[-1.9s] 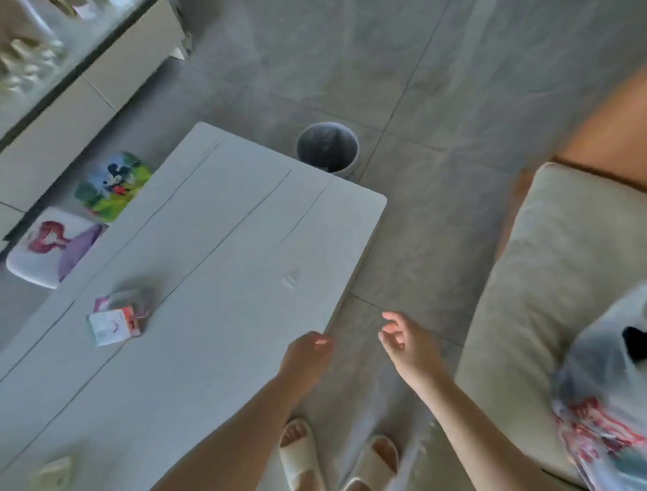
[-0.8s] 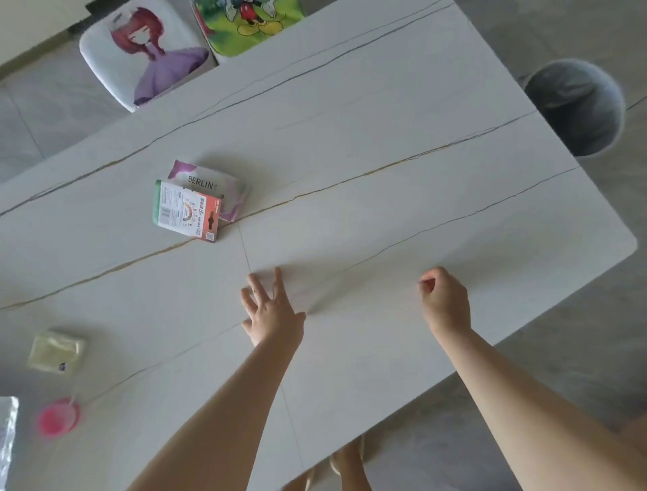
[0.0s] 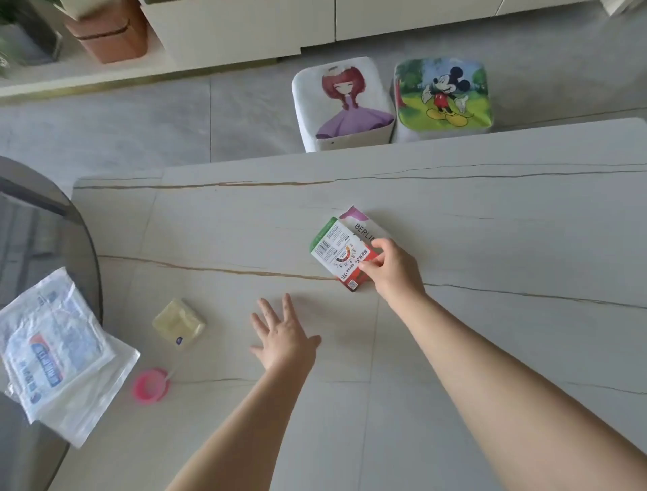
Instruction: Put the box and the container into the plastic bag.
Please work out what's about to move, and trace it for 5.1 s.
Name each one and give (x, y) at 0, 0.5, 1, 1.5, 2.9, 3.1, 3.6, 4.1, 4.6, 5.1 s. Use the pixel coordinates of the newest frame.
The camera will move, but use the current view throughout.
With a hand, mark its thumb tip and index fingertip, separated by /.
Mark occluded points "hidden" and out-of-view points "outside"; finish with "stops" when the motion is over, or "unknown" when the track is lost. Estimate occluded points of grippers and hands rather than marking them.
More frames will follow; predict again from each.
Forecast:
white, red and green box: (344, 253) (343, 236) (303, 270) (234, 327) (327, 369) (435, 446) hidden hidden hidden hidden
purple and white packet: (365, 229) (372, 241) (328, 309) (269, 364) (352, 432) outside hidden hidden hidden hidden
small round pink container: (151, 386) (151, 386) (151, 386) (148, 385) (247, 377) (314, 402) hidden hidden hidden hidden
pale yellow square container: (179, 323) (179, 323) (179, 323) (179, 323) (254, 382) (336, 425) hidden hidden hidden hidden
left hand: (315, 333)/(281, 291) (318, 328)/(278, 287) (290, 331)/(269, 296) (156, 390)/(123, 400) (258, 366)/(258, 383) (332, 404)/(334, 416) unknown
right hand: (363, 259)/(372, 242) (351, 239)/(365, 239) (309, 273)/(315, 274) (236, 326)/(259, 288) (341, 373)/(359, 349) (473, 461)/(474, 425) unknown

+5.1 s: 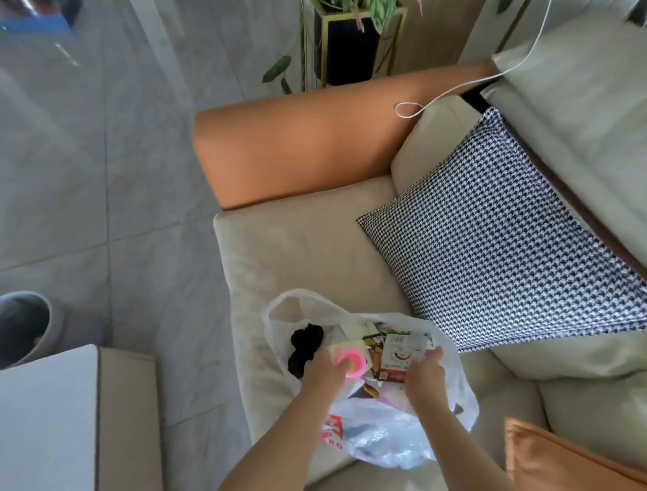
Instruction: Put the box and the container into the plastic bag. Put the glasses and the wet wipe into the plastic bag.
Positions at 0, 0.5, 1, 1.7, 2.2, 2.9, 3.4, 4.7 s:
small round pink container: (351, 363) (319, 348) stops
pale yellow square container: (349, 354) (332, 361) hidden hidden hidden hidden hidden hidden
left hand: (351, 355)/(330, 353) (333, 399)/(329, 400) outside unknown
right hand: (425, 363)/(436, 347) (391, 384)/(419, 367) (299, 401)/(309, 396) outside unknown

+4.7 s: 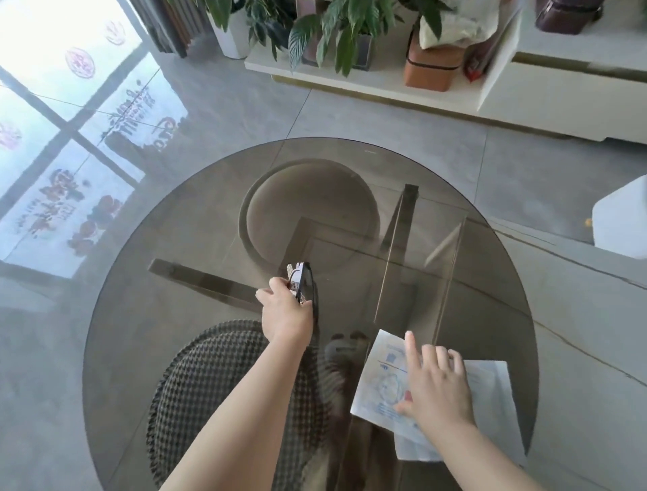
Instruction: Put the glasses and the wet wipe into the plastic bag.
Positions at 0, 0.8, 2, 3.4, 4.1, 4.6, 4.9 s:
white wet wipe packets: (425, 397) (441, 424) hidden hidden hidden hidden hidden
black-framed glasses: (307, 294) (338, 384) hidden hidden hidden hidden hidden
metal hair claw clip: (294, 275) (331, 371) hidden hidden hidden hidden hidden
left hand: (305, 302)/(285, 286) (352, 398)/(328, 383) unknown
right hand: (392, 391)/(409, 323) (440, 407)/(440, 376) unknown

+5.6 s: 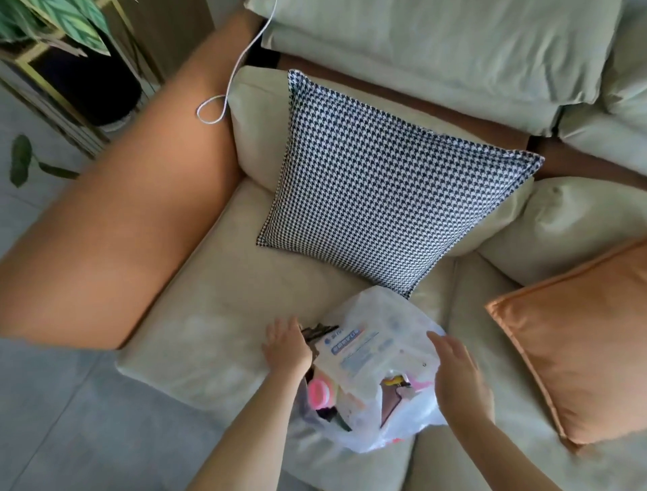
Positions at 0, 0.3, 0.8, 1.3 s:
small round pink container: (319, 394) (319, 394) (330, 396) (421, 431)
white wet wipe packets: (364, 349) (364, 349) (365, 356) (457, 387)
black-framed glasses: (317, 334) (317, 334) (318, 352) (389, 367)
white plastic bag: (372, 373) (371, 373) (374, 386) (451, 412)
left hand: (299, 338)/(290, 311) (286, 356)/(275, 338) (296, 365)/(302, 354) (363, 347)/(370, 362)
right hand: (452, 368)/(434, 326) (442, 367)/(429, 333) (458, 357)/(449, 336) (570, 344)/(547, 310)

